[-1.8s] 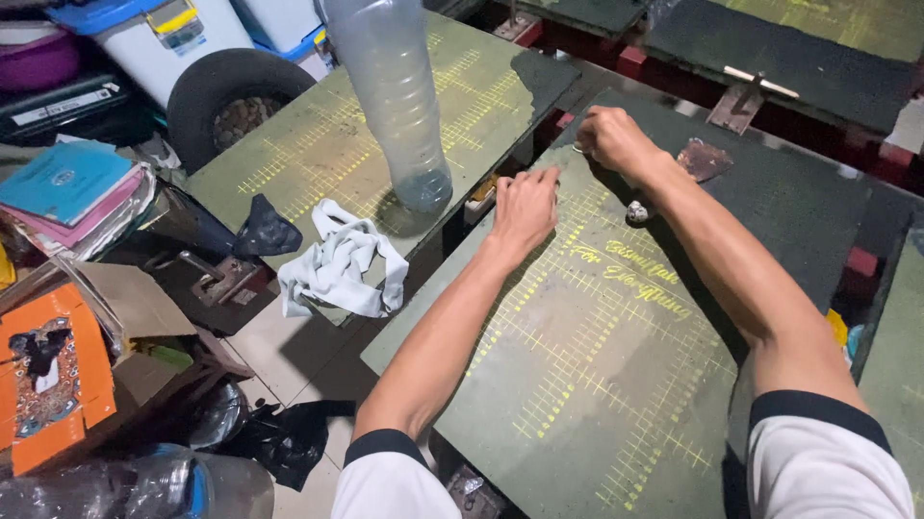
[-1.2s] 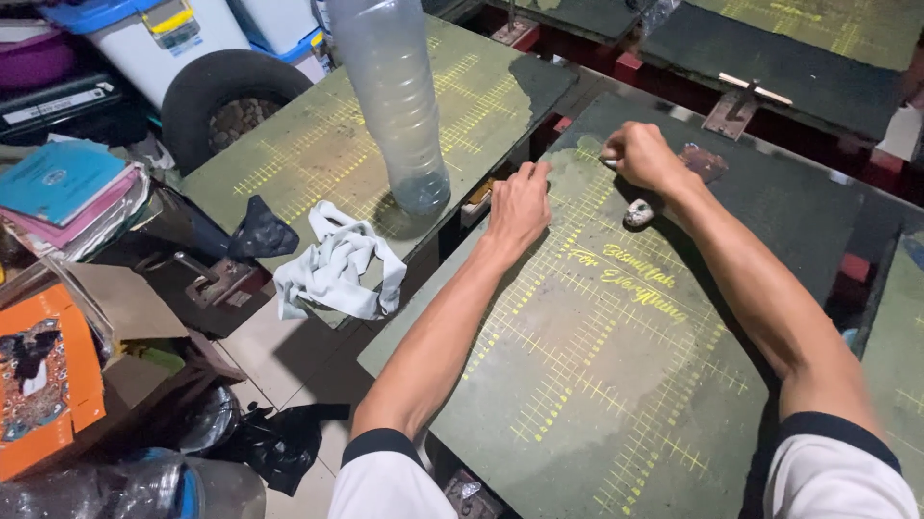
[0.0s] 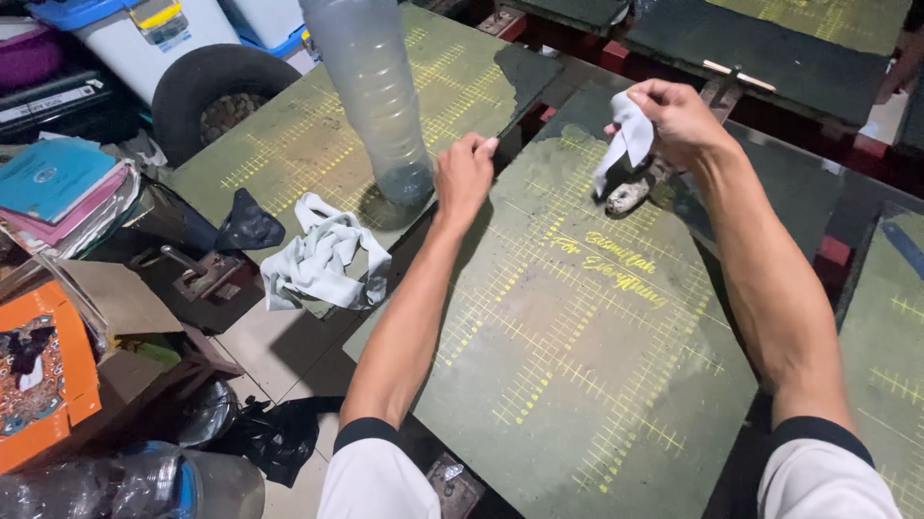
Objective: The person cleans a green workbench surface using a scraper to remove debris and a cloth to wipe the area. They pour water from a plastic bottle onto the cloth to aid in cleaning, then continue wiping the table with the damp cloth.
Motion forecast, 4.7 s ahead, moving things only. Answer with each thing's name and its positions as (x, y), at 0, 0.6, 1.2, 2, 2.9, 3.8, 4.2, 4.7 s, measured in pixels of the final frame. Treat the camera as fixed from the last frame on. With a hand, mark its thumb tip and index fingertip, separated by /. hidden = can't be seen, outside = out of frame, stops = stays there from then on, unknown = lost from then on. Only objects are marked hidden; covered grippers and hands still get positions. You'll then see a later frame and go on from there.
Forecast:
small white cloth: (628, 138) (593, 137) (580, 141) (570, 134) (611, 137) (615, 149) stops
left hand: (492, 141)/(493, 153) (477, 183)/(478, 179) (477, 195)/(478, 200) (485, 179)/(496, 159) (538, 183)/(549, 162) (555, 137)/(561, 139) (555, 120)/(562, 126) (571, 137)/(568, 134)
right hand: (630, 98)/(623, 102) (585, 143)/(579, 133) (582, 143)/(581, 144) (580, 144)/(576, 139) (608, 111)/(602, 99) (607, 137)/(602, 125) (595, 144)/(601, 128) (599, 138)/(602, 124)

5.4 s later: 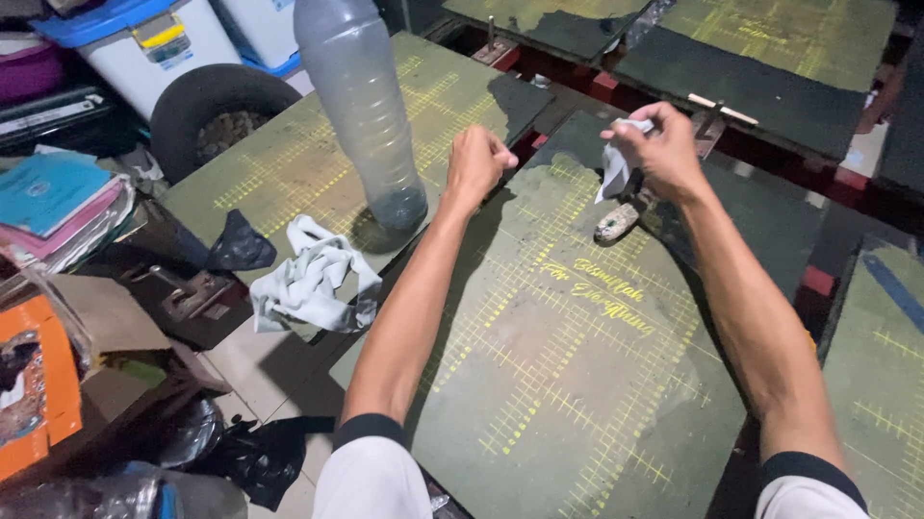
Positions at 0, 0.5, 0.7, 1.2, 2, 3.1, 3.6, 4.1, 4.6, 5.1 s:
small white cloth: (618, 159) (548, 167) (533, 168) (529, 170) (522, 173) (534, 184) (522, 179) (522, 174) (508, 181) (509, 180)
rusty scraper with paint-crusted handle: (637, 206) (637, 206) (639, 195) (656, 205) (658, 214) stops
left hand: (513, 159)/(512, 161) (490, 213)/(501, 171) (523, 219)/(504, 186) (530, 219)/(479, 190) (540, 247)/(470, 197) (504, 190)/(483, 177) (512, 235)/(473, 216) (525, 260)/(471, 207) (524, 260)/(468, 204) (522, 262)/(463, 200)
right hand: (599, 131)/(617, 121) (544, 167)/(537, 151) (529, 166)/(527, 162) (530, 177)/(527, 172) (518, 165)/(519, 157) (515, 157)/(533, 160) (524, 188)/(521, 184) (519, 174)/(530, 183) (510, 191)/(511, 192) (509, 188)/(509, 189)

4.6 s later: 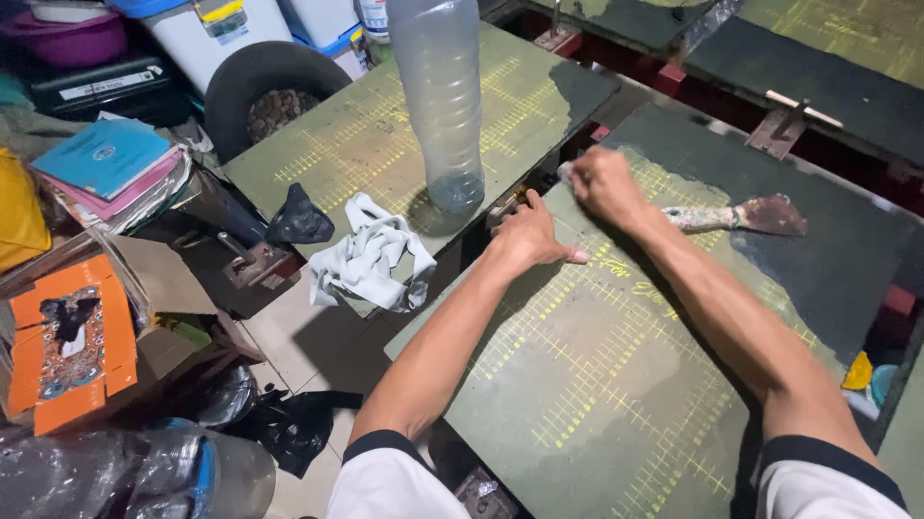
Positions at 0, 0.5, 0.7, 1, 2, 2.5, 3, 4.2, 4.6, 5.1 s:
small white cloth: (567, 173) (569, 171) (570, 173) (564, 182) (579, 180) (564, 188) (567, 171) (554, 195) (549, 189) (553, 172)
right hand: (569, 183)/(569, 184) (568, 179)/(567, 181) (571, 170)/(573, 172) (566, 186)/(568, 190) (575, 182)/(581, 179) (564, 189)/(559, 188) (569, 169)/(569, 172) (563, 197)/(557, 198) (554, 192)/(550, 191) (556, 174)/(558, 173)

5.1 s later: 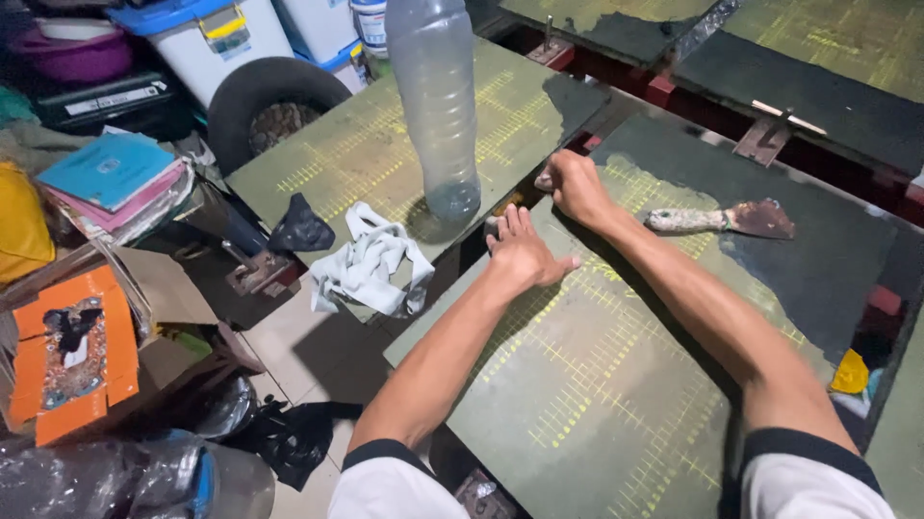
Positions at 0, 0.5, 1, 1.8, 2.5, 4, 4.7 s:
small white cloth: (546, 180) (543, 195) (545, 201) (550, 196) (565, 169) stops
right hand: (549, 182)/(550, 181) (540, 199)/(543, 195) (555, 204)/(554, 203) (564, 205)/(559, 196) (571, 171)/(572, 172) stops

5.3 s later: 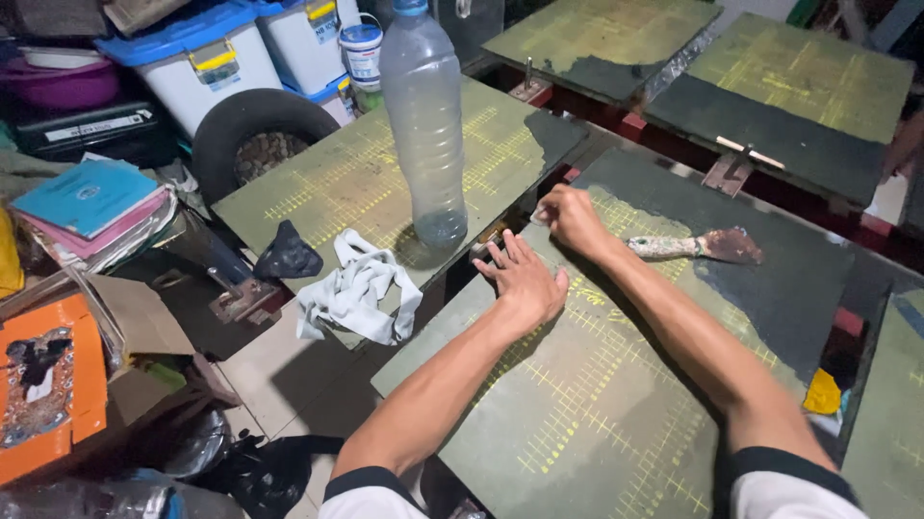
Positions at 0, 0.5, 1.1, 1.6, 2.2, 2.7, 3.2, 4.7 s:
left hand: (561, 273)/(518, 243) (540, 204)/(525, 194) (531, 196)/(530, 186) (536, 191)/(526, 188) (600, 319)/(548, 255) stops
right hand: (546, 217)/(540, 215) (545, 195)/(547, 192) (536, 193)/(540, 194) (533, 192)/(535, 187) (548, 210)/(553, 205) (548, 208)/(547, 202) (540, 211)/(542, 213) (539, 211)/(538, 210)

